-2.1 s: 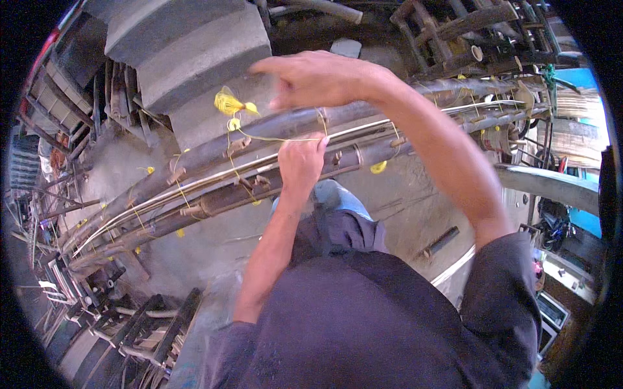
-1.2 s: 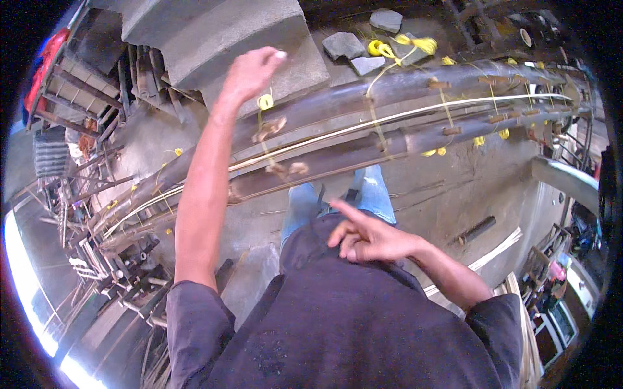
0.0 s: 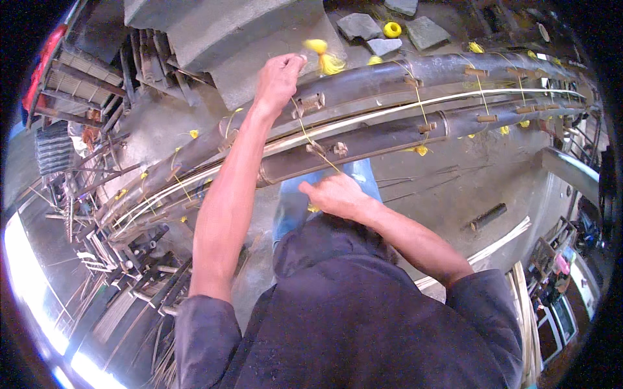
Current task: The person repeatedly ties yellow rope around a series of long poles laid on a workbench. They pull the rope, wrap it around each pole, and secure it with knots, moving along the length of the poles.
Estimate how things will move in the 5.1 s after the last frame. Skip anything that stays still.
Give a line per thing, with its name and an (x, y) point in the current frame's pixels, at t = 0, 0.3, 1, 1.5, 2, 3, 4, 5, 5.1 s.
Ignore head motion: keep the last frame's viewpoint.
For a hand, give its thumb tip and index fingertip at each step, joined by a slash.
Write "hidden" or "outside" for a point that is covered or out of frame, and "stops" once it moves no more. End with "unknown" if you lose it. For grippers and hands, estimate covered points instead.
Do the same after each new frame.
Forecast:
yellow rope with bundled ends: (304, 131) (327, 127) stops
yellow rope with bundled ends: (246, 155) (246, 155) (246, 155) (270, 140) (256, 137) (326, 131) stops
left hand: (300, 56)/(299, 73) (288, 82)/(289, 76) (318, 173)/(325, 148) (231, 98)/(236, 82) (255, 147)/(253, 143) (177, 100)/(181, 94) (166, 168)/(180, 169) (126, 190)/(130, 183) (133, 193)/(136, 184)
right hand: (312, 198)/(309, 192) (335, 212)/(329, 192) (296, 219)/(301, 199) (286, 183)/(294, 178) (158, 126)/(164, 111) (230, 248)/(225, 226) (195, 240)/(185, 232) (192, 234)/(199, 222) (186, 230)/(192, 220)

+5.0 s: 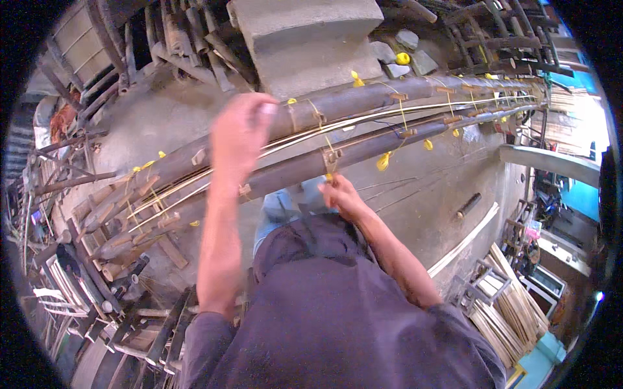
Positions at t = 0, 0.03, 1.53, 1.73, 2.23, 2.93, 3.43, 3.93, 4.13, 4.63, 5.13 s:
yellow rope with bundled ends: hidden hidden (302, 140) (307, 128) (222, 167) (246, 151) (244, 166) (229, 165) (233, 159) (236, 163) (236, 163)
yellow rope with bundled ends: (159, 199) (159, 199) (159, 199) (159, 199) (159, 199) (159, 199) (159, 199) (159, 199) (159, 199) (201, 183) (174, 194)
left hand: (265, 110)/(263, 105) (283, 116)/(280, 108) (300, 78)/(303, 90) (285, 61)/(280, 66) (164, 158)/(174, 148) (237, 149)/(237, 149) (228, 157)/(227, 158) (210, 82)/(214, 95) (143, 38)/(175, 39) (129, 113)/(117, 65) (167, 101)/(168, 93)
right hand: (343, 197)/(342, 185) (334, 193)/(332, 183) (302, 212)/(307, 210) (306, 206)/(302, 203) (254, 172)/(254, 163) (193, 103)/(213, 94) (221, 211)/(234, 211) (228, 237)/(234, 231) (240, 240)/(227, 221) (188, 259)/(193, 257) (196, 283)/(201, 284)

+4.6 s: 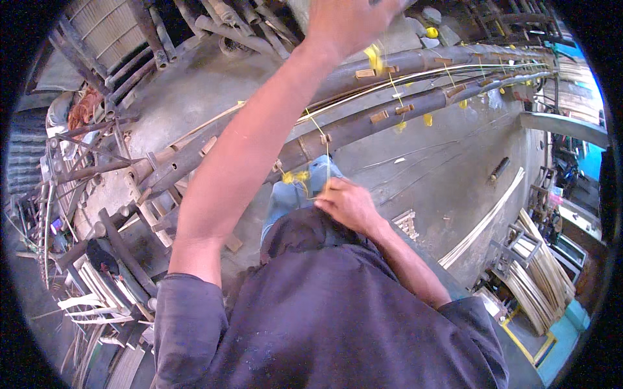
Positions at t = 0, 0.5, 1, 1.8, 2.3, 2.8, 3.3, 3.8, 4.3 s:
yellow rope with bundled ends: (316, 126) (310, 124) (299, 113) (300, 132) (314, 119) (314, 119) (314, 119) (314, 119) hidden
yellow rope with bundled ends: (261, 142) (261, 142) (261, 142) (261, 142) (263, 142) (260, 127) (269, 139) (414, 154) hidden
left hand: outside (378, 14)/(363, 11) (309, 118)/(302, 120) (299, 60)/(291, 70) (263, 142)/(258, 136) (271, 133)/(267, 135) (247, 72)/(248, 82) (235, 72)/(225, 77) (477, 104)/(482, 95)
right hand: (319, 202)/(321, 201) (358, 216)/(356, 220) (223, 99)/(218, 85) (309, 204)/(307, 196) (299, 198)/(299, 194) (248, 63)/(257, 80) (257, 220)/(266, 217) (405, 319)/(412, 305) (393, 174)/(390, 177)

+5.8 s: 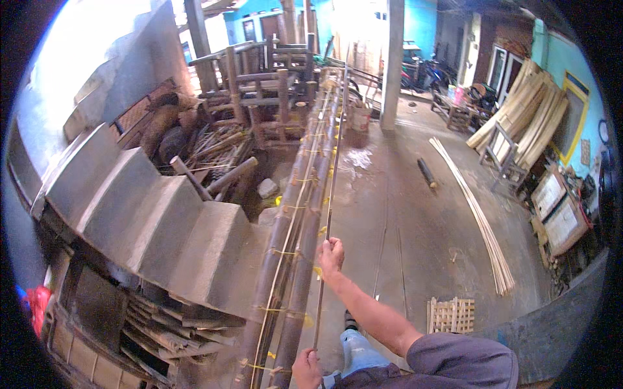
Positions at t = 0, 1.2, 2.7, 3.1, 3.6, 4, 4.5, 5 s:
long thin bamboo strip: (328, 229) (334, 145) hidden (335, 98) (339, 107) (338, 107) (338, 104) hidden
left hand: (313, 351)/(313, 351) (359, 195)/(355, 200) (351, 67)/(344, 67) (341, 82)/(337, 85) (337, 98)/(335, 99) (340, 99)/(338, 100) (340, 96)/(339, 99) (322, 93)/(325, 96)
right hand: (325, 241)/(326, 240) (375, 208)/(373, 209) (348, 72)/(345, 74) (346, 64)/(346, 66) (362, 103)/(359, 106) (354, 97)/(353, 100) (321, 88)/(318, 91) (356, 105)/(355, 107)

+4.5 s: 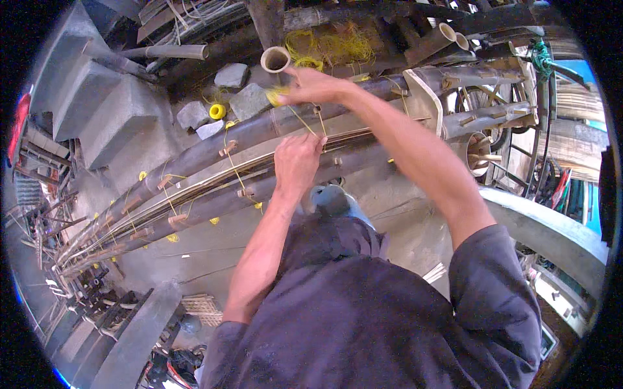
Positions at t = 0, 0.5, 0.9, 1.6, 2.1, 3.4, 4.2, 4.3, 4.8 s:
yellow rope with bundled ends: (405, 105) (405, 105) (405, 105) (392, 113) (392, 129) (390, 115) (403, 112) stops
left hand: (323, 141)/(316, 139) (300, 75)/(303, 89) (321, 75)/(310, 74) (396, 122)/(388, 122) (384, 35)/(377, 46) (383, 33)/(373, 44) (309, 129)/(309, 117) (276, 157)/(277, 146) (180, 190)/(187, 186)
right hand: (273, 75)/(275, 67) (303, 210)/(303, 205) (384, 199)/(394, 183) (359, 62)/(357, 62) (370, 189)/(365, 182) (377, 196)/(373, 192) (415, 109)/(414, 106) (410, 96)/(410, 94) (415, 109)/(418, 109)

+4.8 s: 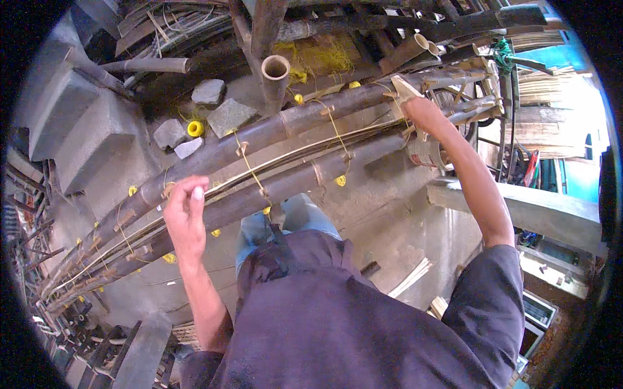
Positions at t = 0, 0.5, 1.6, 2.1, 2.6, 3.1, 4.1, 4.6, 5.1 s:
yellow rope with bundled ends: (337, 133) (337, 133) (337, 133) (337, 133) (282, 166) (267, 162) (271, 166) (258, 174) (264, 159)
yellow rope with bundled ends: (253, 173) (253, 173) (233, 178) (241, 180) (175, 215) stops
left hand: (199, 187)/(203, 184) (223, 187)/(220, 177) (239, 190)/(235, 184) (230, 108)/(228, 117) (128, 207)/(135, 202) (173, 220)/(178, 217) (251, 117)/(252, 123) (210, 119)/(206, 119) (121, 244)/(124, 236)
right hand: (407, 112)/(409, 112) (291, 237)/(281, 221) (193, 181)/(178, 166) (246, 251)/(246, 240) (279, 165)/(282, 159) (258, 158)/(262, 155) (282, 198)/(285, 200) (290, 205)/(292, 197) (297, 161)/(301, 156)

